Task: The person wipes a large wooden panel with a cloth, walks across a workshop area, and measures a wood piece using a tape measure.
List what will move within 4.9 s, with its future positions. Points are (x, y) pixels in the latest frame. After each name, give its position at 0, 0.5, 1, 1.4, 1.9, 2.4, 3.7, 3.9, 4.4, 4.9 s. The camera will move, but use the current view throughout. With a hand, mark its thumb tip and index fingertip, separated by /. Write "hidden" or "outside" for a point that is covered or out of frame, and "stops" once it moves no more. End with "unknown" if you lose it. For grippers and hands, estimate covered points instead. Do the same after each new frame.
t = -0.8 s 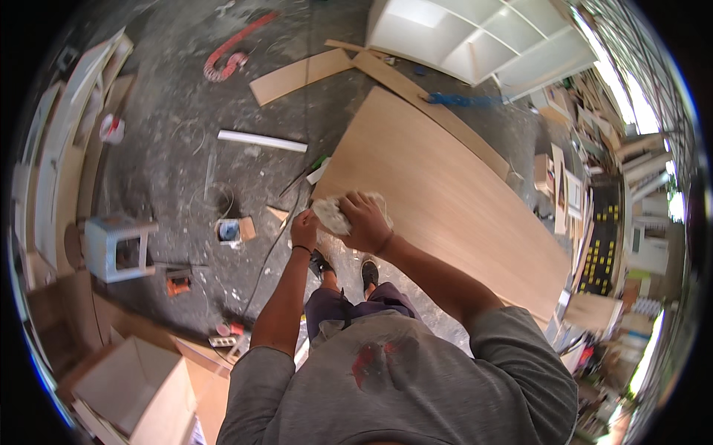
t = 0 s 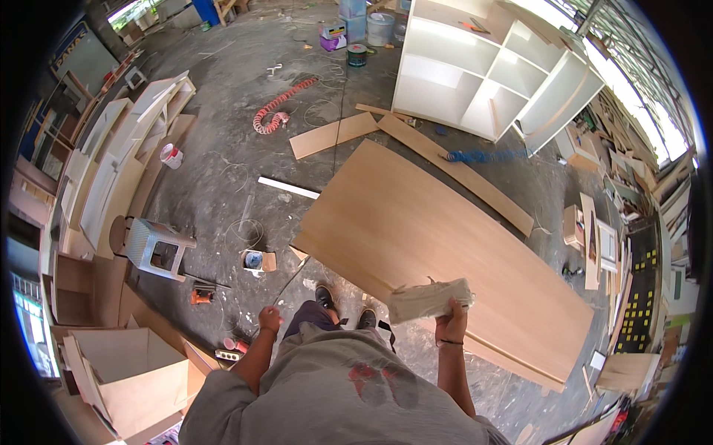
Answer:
off-white wiping cloth: (429, 300) (330, 253) (245, 244) (380, 222) (316, 179) (314, 101) (450, 25) (441, 25) (448, 22) (441, 19)
left hand: (277, 310)/(277, 308) (264, 343)/(259, 339) (203, 295)/(206, 295) (196, 280)/(198, 281) (238, 165)/(240, 161) (299, 115)/(310, 95) (443, 25)/(447, 17) (437, 27)/(442, 23) (436, 22)/(444, 18) (313, 88)/(315, 88)
right hand: (452, 298)/(453, 287) (357, 245)/(354, 238) (258, 225)/(263, 221) (373, 205)/(388, 201) (306, 183)/(324, 177) (309, 104)/(324, 106) (275, 174)/(276, 176) (299, 154)/(298, 167) (286, 149)/(284, 160) (273, 159)/(273, 163)

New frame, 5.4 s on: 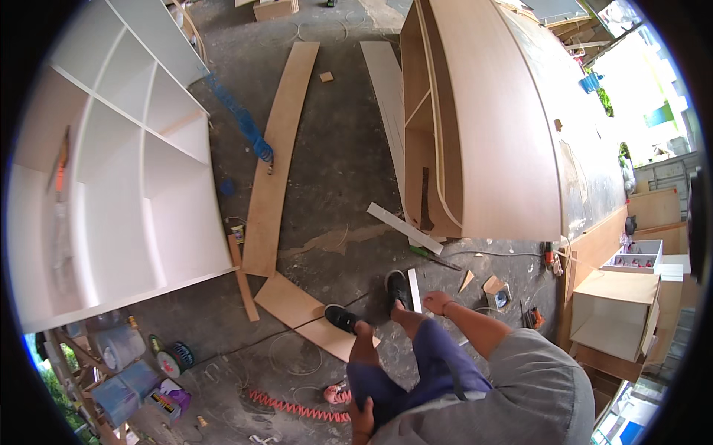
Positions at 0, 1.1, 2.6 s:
long metal file with green handle: (435, 259) (446, 261) (350, 87)
left hand: (370, 397)/(359, 392) (376, 341)/(375, 342) (247, 229)/(247, 234)
right hand: (422, 304)/(424, 303) (420, 251)/(426, 249) (374, 160)/(383, 164)

